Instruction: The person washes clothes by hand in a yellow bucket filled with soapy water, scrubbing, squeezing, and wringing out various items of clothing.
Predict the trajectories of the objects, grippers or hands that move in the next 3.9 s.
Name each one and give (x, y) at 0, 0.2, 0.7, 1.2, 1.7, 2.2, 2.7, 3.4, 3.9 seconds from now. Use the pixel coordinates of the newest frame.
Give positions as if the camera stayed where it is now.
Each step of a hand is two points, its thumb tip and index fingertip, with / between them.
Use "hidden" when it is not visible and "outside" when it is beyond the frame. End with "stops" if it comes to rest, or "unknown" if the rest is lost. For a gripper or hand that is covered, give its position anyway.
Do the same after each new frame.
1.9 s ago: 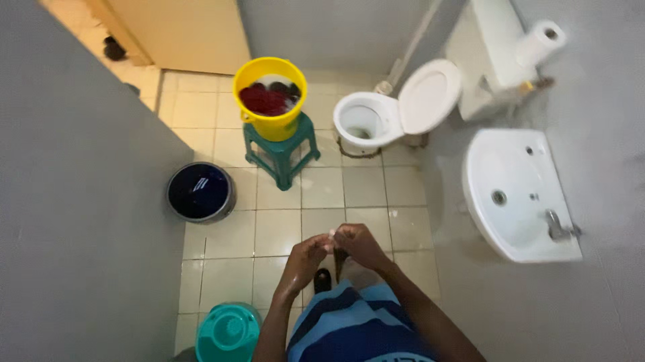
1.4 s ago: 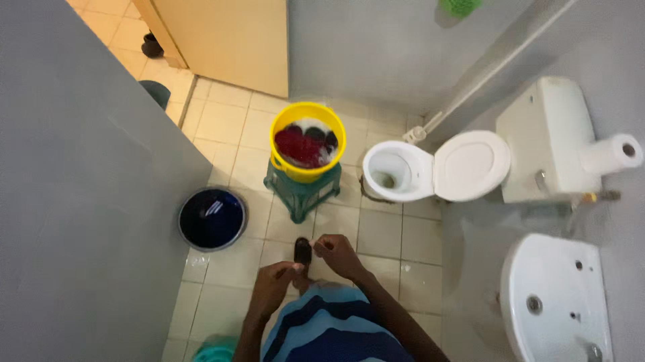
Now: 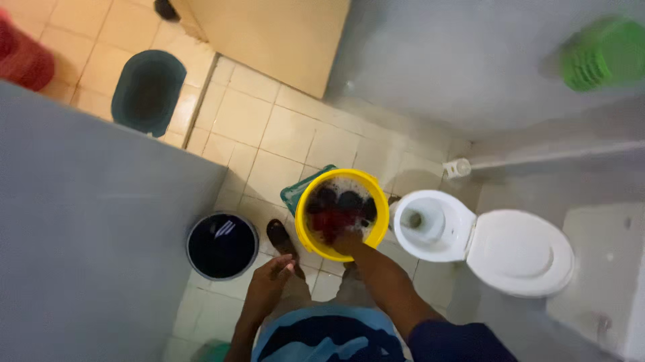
red garment: (331, 221) (325, 225) (316, 225) (314, 231) (339, 234) (328, 224) (345, 224) (324, 230) (332, 226)
left hand: (291, 264)/(291, 257) (309, 265)/(307, 257) (325, 267)/(323, 261) (311, 257)/(309, 244) (328, 214)/(334, 221) (324, 210)/(334, 209) (323, 204)/(325, 215) (325, 262)/(320, 254) (332, 198)/(340, 198)
right hand: (325, 235)/(331, 231) (322, 234)/(328, 235) (324, 224)/(328, 224) (311, 214)/(314, 223) (321, 203)/(323, 212) (323, 213)/(337, 213) (348, 188)/(333, 189) (326, 243)/(318, 221) (326, 222)/(334, 215)

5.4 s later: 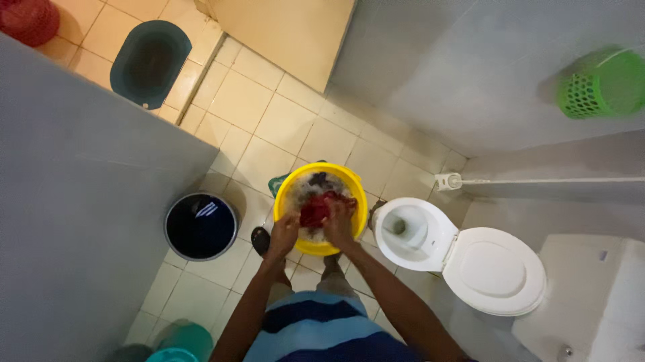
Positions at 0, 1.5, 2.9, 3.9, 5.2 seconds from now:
red garment: (319, 210) (315, 220) (314, 214) (334, 219) (332, 186)
left hand: (298, 219)/(298, 216) (303, 195)/(308, 192) (314, 239)/(308, 222) (327, 219)/(325, 206) (316, 182)/(307, 160)
right hand: (323, 217)/(325, 203) (307, 204)/(308, 209) (320, 232)/(327, 216) (345, 245)/(334, 225) (339, 210)/(350, 187)

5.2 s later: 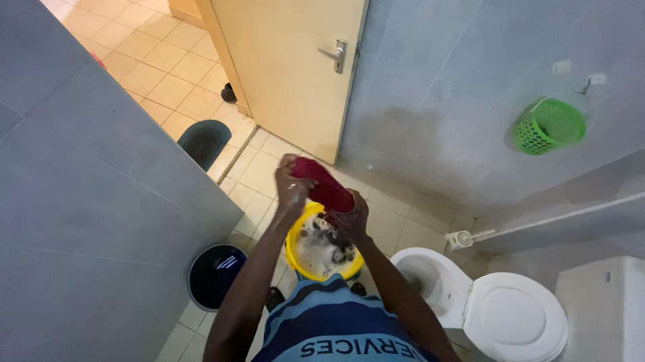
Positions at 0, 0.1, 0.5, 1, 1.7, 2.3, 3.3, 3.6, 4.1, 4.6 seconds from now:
red garment: (322, 185) (314, 189) (336, 209) (321, 183) (332, 210) (326, 223) (255, 241) (213, 268) stops
left hand: (310, 179)/(304, 162) (285, 182)/(281, 173) (317, 228)/(304, 189) (341, 214)/(320, 181) (334, 231)/(344, 226) (340, 231)/(335, 226) (258, 251)/(248, 244) (218, 255)/(222, 254) (267, 266)/(265, 261) (284, 260)/(290, 259)
right hand: (330, 208)/(339, 194) (330, 205)/(344, 191) (333, 202)/(336, 172) (325, 175)/(322, 147) (338, 191)/(318, 182) (314, 204)/(319, 207) (348, 243)/(347, 243) (332, 237)/(332, 237) (300, 249)/(305, 242) (300, 236)/(301, 246)

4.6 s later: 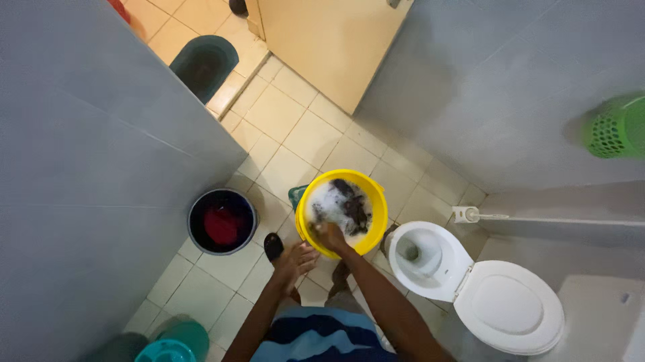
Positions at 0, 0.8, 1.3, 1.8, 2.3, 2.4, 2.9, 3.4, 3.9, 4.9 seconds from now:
dark navy garment: hidden (343, 228) (345, 220) (350, 211) (350, 233) (347, 234) (347, 216) (347, 229) (366, 244) (365, 224)
left hand: (301, 245)/(306, 241) (341, 212)/(337, 213) (343, 209)/(341, 207) (342, 199)/(346, 197) (341, 208)/(337, 200) (338, 212)/(334, 209) (290, 199)/(294, 202) (265, 194)/(273, 191) (328, 195)/(329, 184) (339, 244)/(334, 224)
right hand: (318, 217)/(317, 225) (347, 206)/(342, 216) (333, 192)/(346, 204) (338, 225)/(342, 224) (354, 216)/(353, 225) (354, 225)/(352, 232) (408, 233)/(404, 227) (445, 248)/(442, 246) (444, 244)/(442, 224) (419, 254)/(424, 233)

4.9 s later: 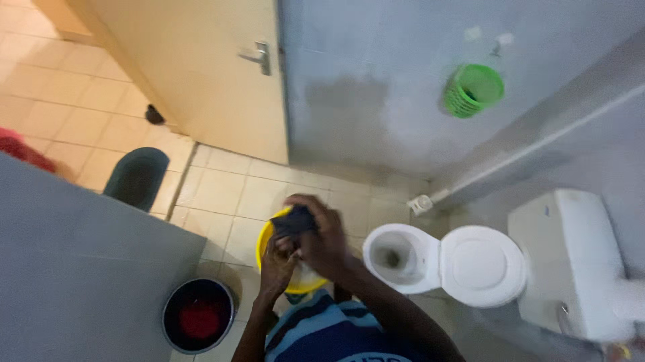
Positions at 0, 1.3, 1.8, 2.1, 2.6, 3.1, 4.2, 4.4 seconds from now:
dark navy garment: (294, 223) (319, 241) (304, 234) (307, 236) (309, 240) (295, 230) (295, 221) (312, 244)
left hand: (295, 255)/(286, 240) (256, 271)/(249, 267) (231, 236)/(238, 233) (273, 232)/(276, 232) (300, 240)/(295, 245) (301, 232)/(303, 238) (294, 217)/(303, 216) (294, 225)/(299, 228)
right hand: (311, 219)/(299, 200) (384, 218)/(369, 199) (366, 227)/(358, 220) (320, 231)/(329, 233) (308, 233)/(317, 228) (307, 233)/(311, 234) (287, 227)/(300, 226) (279, 207)/(289, 208)

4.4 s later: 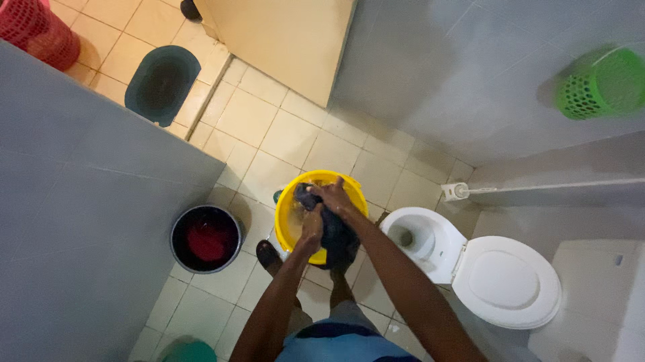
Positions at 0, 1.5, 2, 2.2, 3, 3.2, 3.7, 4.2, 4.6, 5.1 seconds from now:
dark navy garment: (334, 231) (319, 233) (317, 208) (316, 208) (345, 257) (341, 250) (321, 257) (316, 261) (311, 250) (294, 241)
left hand: (319, 203)/(322, 207) (309, 205)/(317, 210) (300, 197)/(310, 206) (306, 197)/(311, 207) (319, 228)/(324, 231) (333, 249)/(334, 251) (339, 251)/(340, 251) (321, 234)/(325, 233) (310, 224)/(313, 219) (285, 251)/(284, 240)
right hand: (310, 184)/(320, 186) (315, 226)/(323, 234) (307, 227)/(312, 210) (301, 211)/(310, 222) (324, 238)/(325, 232) (299, 244)/(304, 236) (315, 244)/(323, 242) (267, 270)/(275, 261) (315, 209)/(317, 205) (302, 243)/(313, 228)

